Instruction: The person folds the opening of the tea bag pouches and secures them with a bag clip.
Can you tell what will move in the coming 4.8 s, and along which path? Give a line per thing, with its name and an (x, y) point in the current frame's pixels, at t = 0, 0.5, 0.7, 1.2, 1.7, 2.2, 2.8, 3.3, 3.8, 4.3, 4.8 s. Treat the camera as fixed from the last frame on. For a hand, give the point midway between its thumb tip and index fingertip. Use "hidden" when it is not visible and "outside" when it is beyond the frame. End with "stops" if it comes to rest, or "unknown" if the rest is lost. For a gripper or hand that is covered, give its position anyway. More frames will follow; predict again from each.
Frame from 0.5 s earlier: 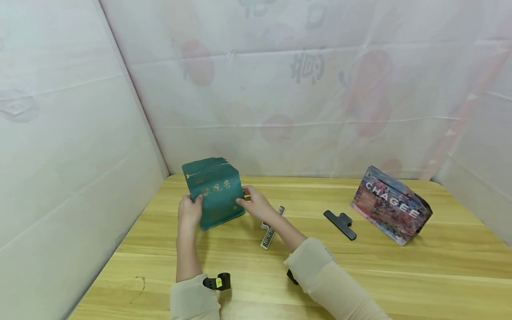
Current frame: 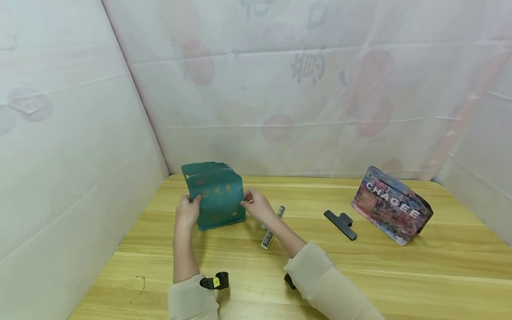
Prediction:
teal tea pouch: (215, 196) (218, 197) (220, 197) (228, 199) (232, 201) (242, 201) (250, 200) stops
black-and-white piano-pattern clip: (270, 234) (270, 234) (270, 234) (270, 234) (270, 234) (276, 229) (283, 227) stops
left hand: (202, 199) (205, 201) (206, 201) (216, 200) (221, 201) (233, 202) (241, 200) (236, 197) (229, 189) (238, 176) (267, 178)
right hand: (249, 202) (251, 207) (253, 207) (261, 212) (266, 214) (278, 212) (286, 211) (288, 205) (291, 190) (284, 177) (281, 179)

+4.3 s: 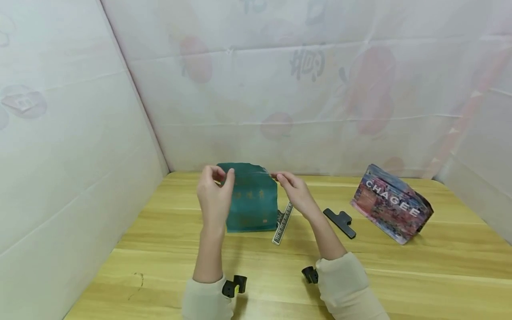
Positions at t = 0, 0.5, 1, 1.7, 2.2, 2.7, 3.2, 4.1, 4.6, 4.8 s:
left hand: (235, 174) (264, 176) (277, 163) (268, 168) (266, 170) (265, 171) (263, 172) (266, 169) (266, 175) (267, 175)
right hand: (282, 175) (279, 177) (279, 179) (277, 179) (278, 180) (276, 180) (274, 182) stops

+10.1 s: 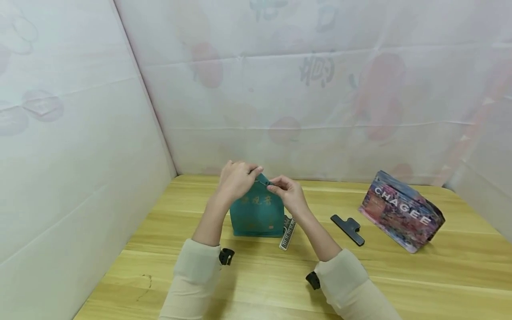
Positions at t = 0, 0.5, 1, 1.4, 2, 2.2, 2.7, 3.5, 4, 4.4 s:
left hand: (270, 169) (268, 178) stops
right hand: (274, 186) (275, 185) (275, 185) (275, 185) (276, 185) (279, 186) (278, 185) (284, 190) (285, 191) (287, 193)

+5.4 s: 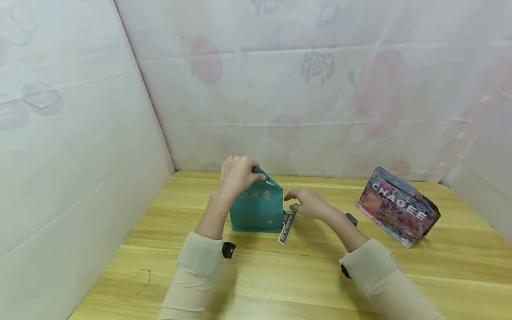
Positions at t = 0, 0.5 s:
right hand: (294, 205) (291, 219)

